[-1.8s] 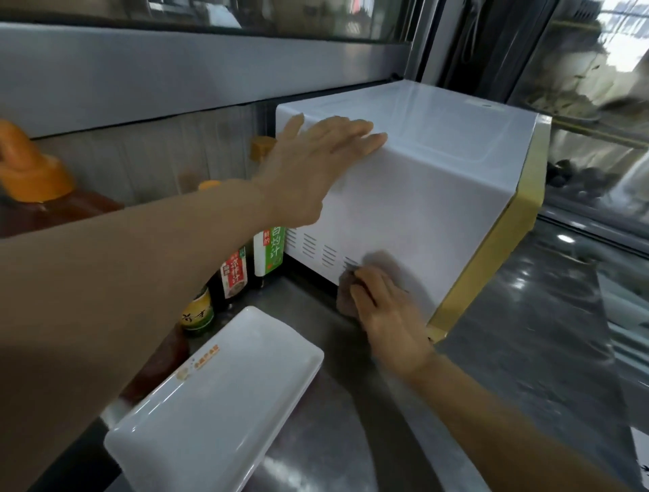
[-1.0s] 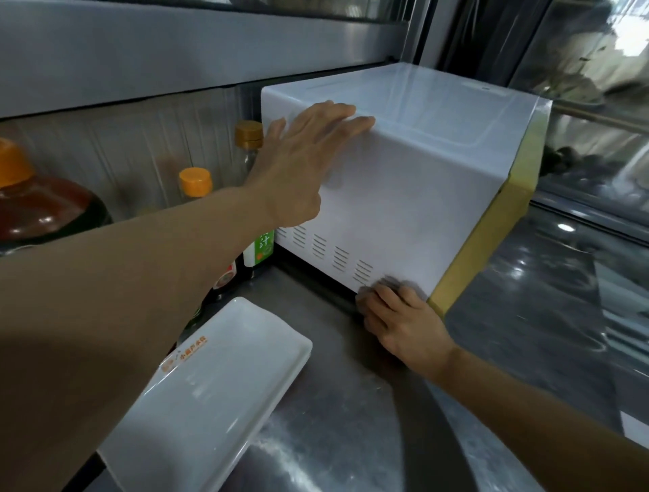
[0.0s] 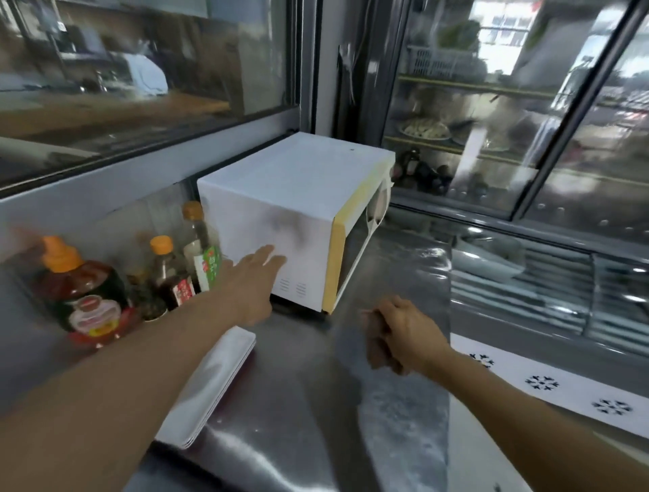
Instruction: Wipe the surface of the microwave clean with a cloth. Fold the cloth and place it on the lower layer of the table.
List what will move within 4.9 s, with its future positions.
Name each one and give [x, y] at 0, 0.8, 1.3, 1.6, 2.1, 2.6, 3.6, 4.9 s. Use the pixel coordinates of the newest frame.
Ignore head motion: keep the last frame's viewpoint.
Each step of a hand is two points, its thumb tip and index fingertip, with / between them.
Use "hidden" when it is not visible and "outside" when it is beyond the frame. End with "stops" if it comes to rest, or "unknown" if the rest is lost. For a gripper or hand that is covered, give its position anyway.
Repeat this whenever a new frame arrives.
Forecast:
brown cloth: [379, 341] outside outside outside outside outside [523, 311] [382, 370]
left hand: [261, 303]/[283, 252] [575, 473]/[574, 389] outside outside outside outside [529, 319]/[520, 311] [388, 385]/[374, 374]
right hand: [387, 322]/[376, 310] outside outside outside outside outside [539, 299]/[516, 282] [390, 357]/[385, 350]

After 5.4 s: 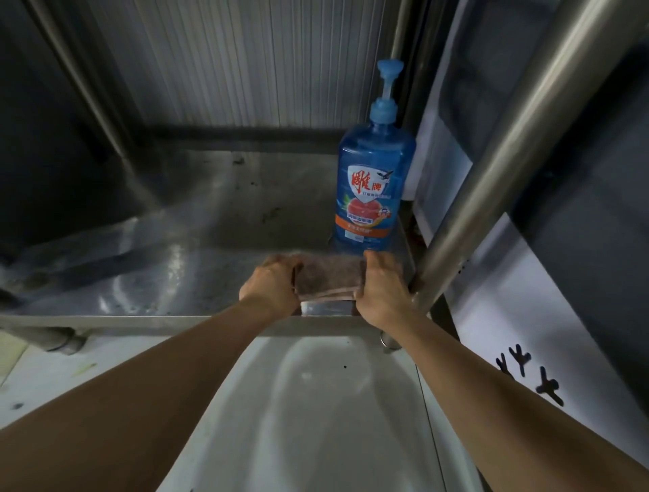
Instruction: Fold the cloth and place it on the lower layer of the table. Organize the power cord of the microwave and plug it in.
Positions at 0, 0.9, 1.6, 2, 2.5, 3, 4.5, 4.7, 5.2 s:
brown cloth: [329, 277] [363, 184] [363, 184] [363, 184] [363, 184] hidden hidden hidden hidden

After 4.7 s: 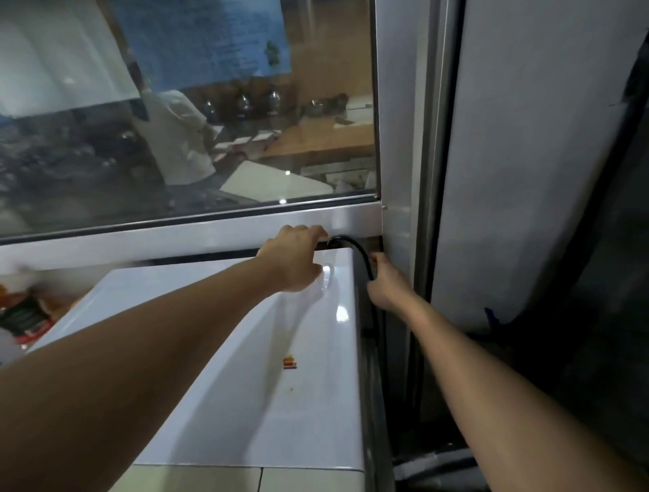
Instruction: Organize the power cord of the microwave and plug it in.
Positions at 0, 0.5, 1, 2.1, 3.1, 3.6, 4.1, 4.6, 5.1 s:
black power cord with plug: [365, 259] [380, 268] [400, 248] [501, 184] outside outside outside outside outside
left hand: [319, 263]/[324, 232] [331, 263]/[340, 234] [375, 241]/[384, 235] [440, 148]/[441, 157] [446, 163]/[451, 152] [520, 198]/[543, 188] [505, 107]/[516, 103] [574, 117]/[585, 115] [447, 138]/[438, 118]
right hand: [372, 282]/[369, 256] [390, 283]/[390, 288] [408, 256]/[415, 245] [487, 214]/[486, 218] outside outside outside outside outside

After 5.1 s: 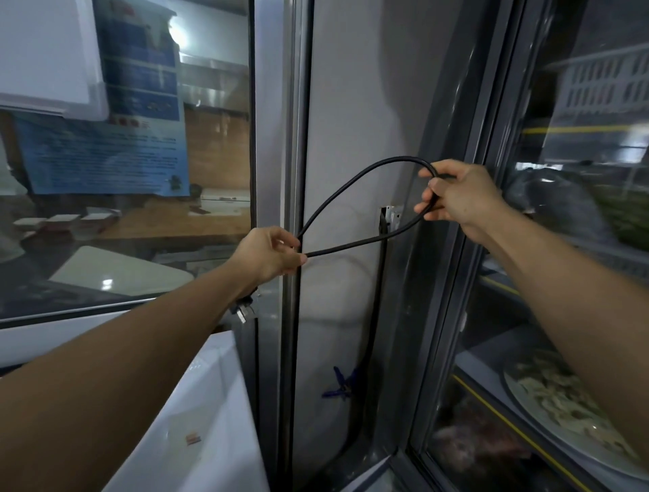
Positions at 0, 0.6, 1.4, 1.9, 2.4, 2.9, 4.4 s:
black power cord with plug: [418, 160] [411, 200] [325, 256] [304, 302] [304, 277] [265, 357] [250, 323]
left hand: [305, 258]/[299, 246] [300, 250]/[302, 247] [283, 264]/[286, 267] [264, 275]/[261, 269] [236, 299]/[246, 298] [239, 306]/[244, 304] [210, 320]/[214, 307]
right hand: [434, 181]/[419, 175] [408, 219]/[417, 171] [327, 260]/[336, 263] [300, 264]/[297, 274] [331, 281]/[321, 291] [264, 324]/[282, 297] [253, 349]/[250, 351]

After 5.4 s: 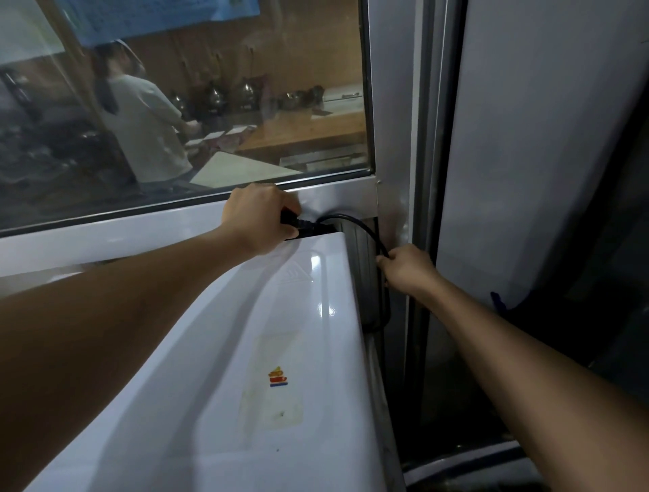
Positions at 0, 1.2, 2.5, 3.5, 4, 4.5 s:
left hand: [296, 223]/[299, 209] [290, 226]/[298, 213] [291, 224]/[303, 216] [282, 226]/[294, 221] [290, 217]/[307, 212] [301, 218]/[312, 210]
right hand: [378, 255]/[383, 273] [365, 274]/[367, 269] [387, 284]/[386, 271] [381, 278]/[385, 266] [384, 275]/[388, 261] [384, 274]/[387, 259]

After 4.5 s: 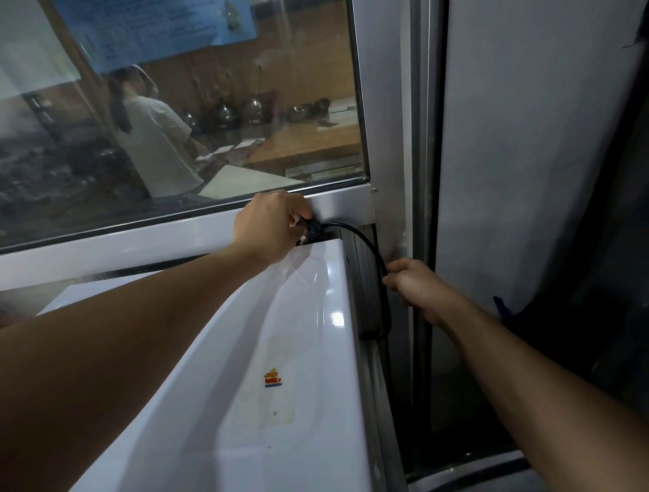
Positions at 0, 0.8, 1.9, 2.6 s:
black power cord with plug: [372, 246] [366, 239] [360, 238] [363, 235]
left hand: [299, 226]/[310, 218] [287, 226]/[279, 219] [264, 243]/[256, 243] [263, 243]/[269, 231]
right hand: [383, 279]/[387, 265] [380, 270]/[385, 254] [368, 275]/[379, 257] [367, 273]/[381, 250]

